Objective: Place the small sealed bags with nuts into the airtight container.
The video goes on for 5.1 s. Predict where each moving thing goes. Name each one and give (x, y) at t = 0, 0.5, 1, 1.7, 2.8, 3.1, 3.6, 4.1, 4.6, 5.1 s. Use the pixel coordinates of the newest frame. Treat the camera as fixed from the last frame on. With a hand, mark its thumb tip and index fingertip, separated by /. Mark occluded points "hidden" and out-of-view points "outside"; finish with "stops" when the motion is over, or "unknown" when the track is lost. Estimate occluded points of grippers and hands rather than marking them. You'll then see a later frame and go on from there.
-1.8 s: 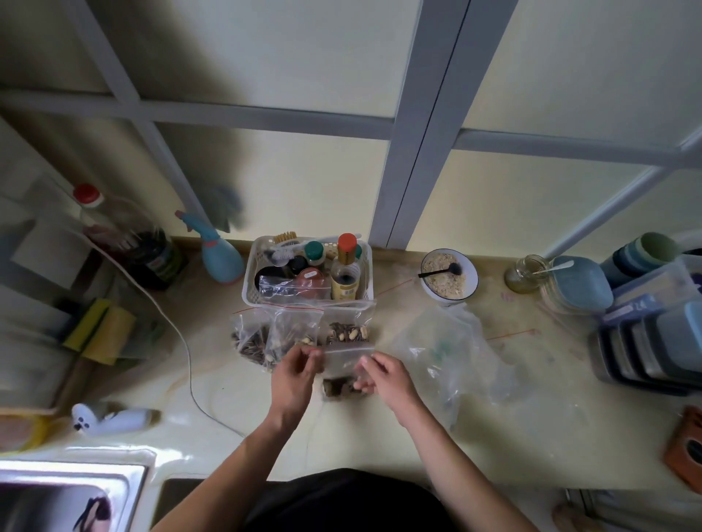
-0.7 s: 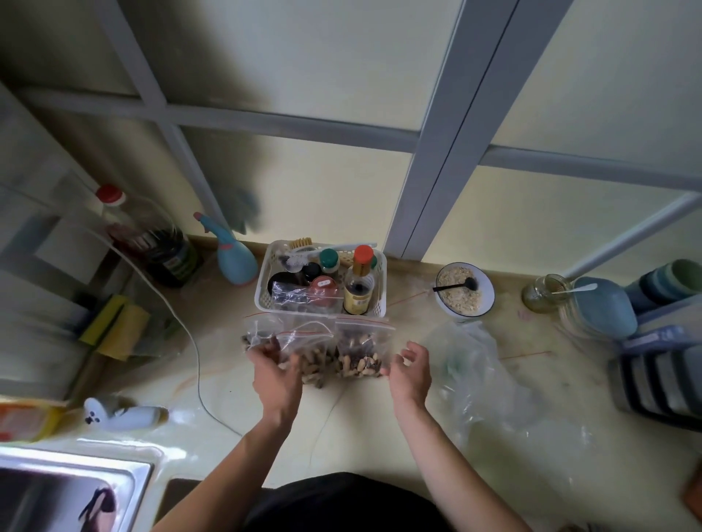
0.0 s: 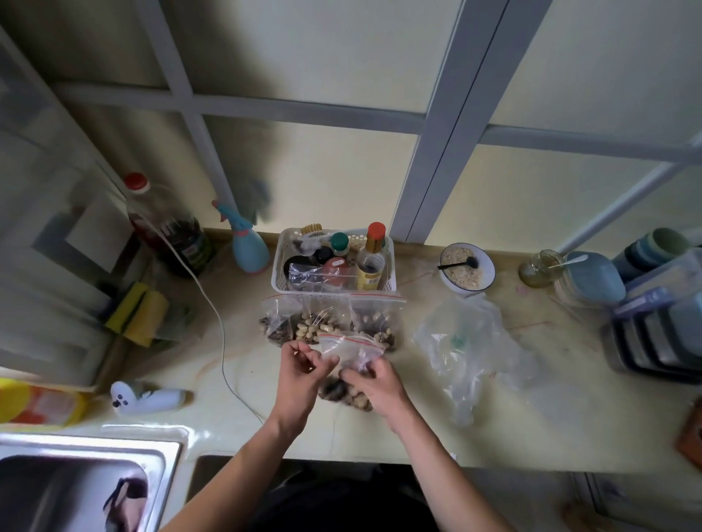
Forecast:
small zip bag of mixed nuts: (350, 373) (350, 400) (347, 390) (353, 383) (352, 371) (359, 376) (373, 390) (364, 396) (371, 397) (373, 385)
left hand: (334, 362)/(315, 353) (316, 357)/(320, 366) (337, 359)/(336, 363) (358, 381)/(348, 389) (349, 364)/(346, 370) (361, 363)/(357, 378) (351, 355)/(371, 378) (329, 361)/(349, 379) (341, 360)/(357, 380) (351, 360)/(367, 378)
right hand: (340, 372)/(346, 370) (345, 398)/(348, 389) (365, 373)/(360, 366) (373, 350)/(367, 349) (371, 374)/(376, 375) (374, 361)/(367, 369) (396, 358)/(387, 378) (394, 358)/(381, 375) (407, 358)/(389, 374) (401, 364)/(393, 377)

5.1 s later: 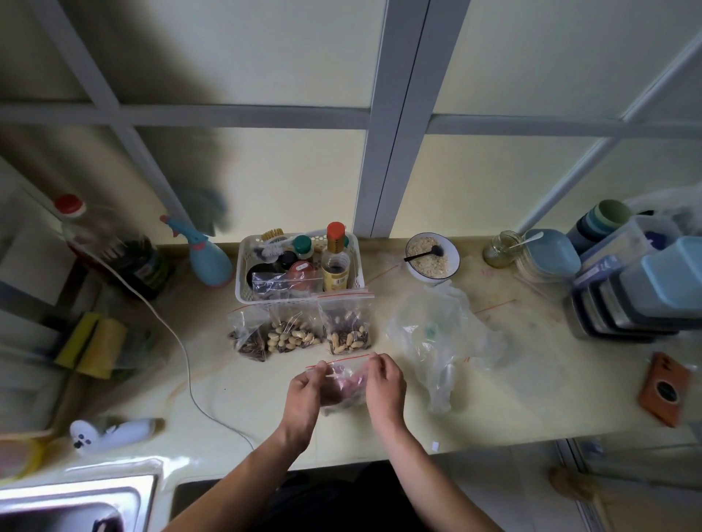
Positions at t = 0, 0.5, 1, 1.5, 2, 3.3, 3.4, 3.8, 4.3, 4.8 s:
small zip bag of mixed nuts: (344, 387) (339, 401) (342, 402) (347, 417) (342, 423) stops
left hand: (323, 364)/(342, 380) (309, 363)/(332, 384) (315, 365)/(342, 391) (339, 386)/(342, 392) (339, 387)/(340, 396) (340, 379)/(339, 390) (341, 378)/(339, 391) (338, 384)/(337, 394) (335, 393)/(336, 400) (335, 394)/(336, 404)
right hand: (374, 361)/(367, 375) (371, 354)/(363, 362) (378, 356)/(366, 368) (353, 364)/(356, 386) (351, 374)/(349, 385) (346, 375)/(345, 382) (348, 375)/(345, 380) (348, 377)/(346, 381) (344, 384)/(342, 391) (350, 381)/(350, 384)

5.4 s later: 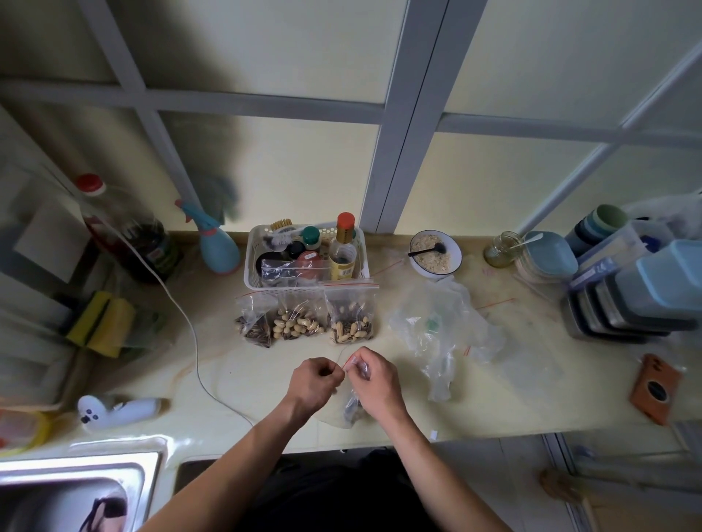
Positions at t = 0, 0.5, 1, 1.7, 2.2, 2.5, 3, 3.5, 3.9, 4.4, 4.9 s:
small zip bag of mixed nuts: (347, 401) (349, 406) (343, 404) (337, 407) (346, 399) (348, 397) (339, 386) (329, 388) (318, 398) (316, 399) (341, 390)
left hand: (340, 373)/(340, 382) (341, 373)/(342, 381) (330, 377)/(330, 388) (324, 384)/(325, 394) (321, 379)/(323, 389) (325, 379)/(318, 393) (315, 375)/(323, 379) (335, 374)/(346, 378) (303, 345)/(311, 373) (294, 343)/(305, 373) (322, 373)/(335, 389)
right hand: (353, 368)/(351, 372) (352, 366)/(351, 370) (348, 366)/(348, 373) (338, 372)/(339, 378) (352, 361)/(354, 365) (357, 360)/(358, 366) (345, 359)/(346, 369) (349, 348)/(336, 361) (331, 357)/(323, 365) (328, 353)/(324, 367) (368, 361)/(356, 376)

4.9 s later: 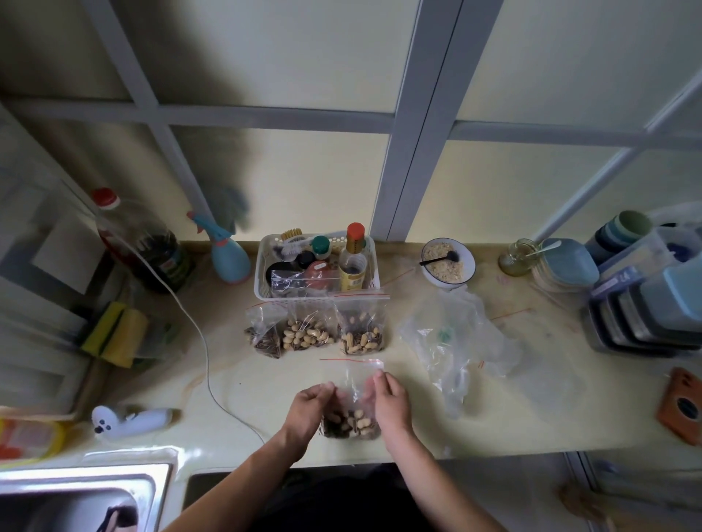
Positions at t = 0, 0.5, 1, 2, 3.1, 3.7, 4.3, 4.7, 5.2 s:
small zip bag of mixed nuts: (351, 404) (361, 366) (364, 337) stops
small zip bag of dark nuts: (265, 333) (265, 333) (265, 333) (275, 342) (326, 397) (350, 434) (340, 422) (342, 414) (335, 418)
left hand: (332, 386)/(345, 403) (348, 349)/(357, 357) (345, 320)/(353, 327) (262, 339)/(256, 334) (307, 371)/(309, 383) (341, 403)/(336, 414) (339, 390)/(351, 414) (317, 360)/(335, 392) (303, 361)/(324, 392)
right hand: (379, 374)/(367, 389) (388, 336)/(377, 351) (387, 306)/(377, 320) (319, 363)/(310, 353) (344, 393)/(342, 383) (343, 396)/(343, 406) (368, 373)/(359, 376) (372, 362)/(357, 369) (359, 361)/(353, 359)

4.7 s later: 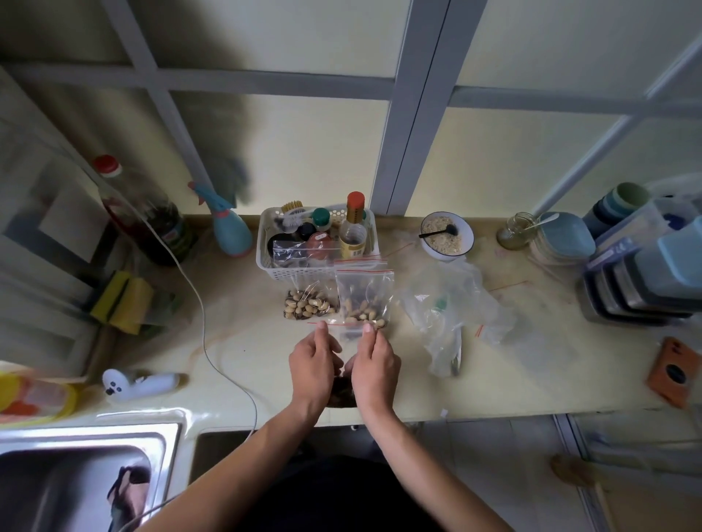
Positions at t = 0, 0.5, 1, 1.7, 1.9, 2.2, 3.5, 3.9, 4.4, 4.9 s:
small zip bag of dark nuts: (343, 375) (334, 378) (340, 369) (341, 365) (339, 364) (337, 364) (355, 343) (351, 348) (343, 347) (351, 341)
left hand: (319, 322)/(337, 353) (305, 324)/(326, 354) (335, 352)/(337, 356) (340, 353)/(340, 355) (340, 352)/(339, 357) (341, 350)/(338, 356) (342, 339)/(342, 349) (329, 347)/(326, 359) (323, 339)/(326, 341) (335, 328)/(341, 346)
right hand: (372, 324)/(358, 332) (360, 324)/(353, 324) (352, 339)/(345, 351) (353, 346)/(351, 350) (349, 343)/(347, 349) (346, 343)/(344, 347) (376, 326)/(370, 329) (382, 332)/(377, 333) (373, 328)/(368, 331) (391, 320)/(384, 321)

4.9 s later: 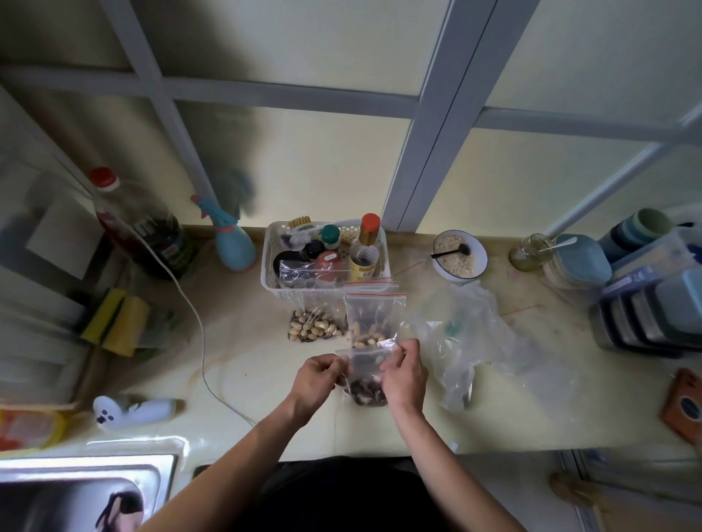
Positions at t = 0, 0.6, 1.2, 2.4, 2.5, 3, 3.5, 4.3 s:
small zip bag of dark nuts: (365, 381) (376, 351) stops
zip bag of pale nuts: (314, 312) (315, 311) (306, 330) (347, 398) (350, 398) (344, 399) (339, 396) (334, 406)
left hand: (344, 358)/(350, 378) (312, 309)/(293, 308) (279, 304)/(291, 316) (354, 356)/(365, 378) (357, 356)/(369, 379) (325, 356)/(350, 361) (317, 369)/(338, 374) (302, 373)/(306, 366)
right hand: (403, 350)/(396, 351) (385, 312)/(387, 307) (316, 307)/(324, 316) (367, 342)/(352, 362) (371, 346)/(356, 365) (359, 347)/(351, 354) (359, 354)/(352, 363) (363, 360)/(355, 377)

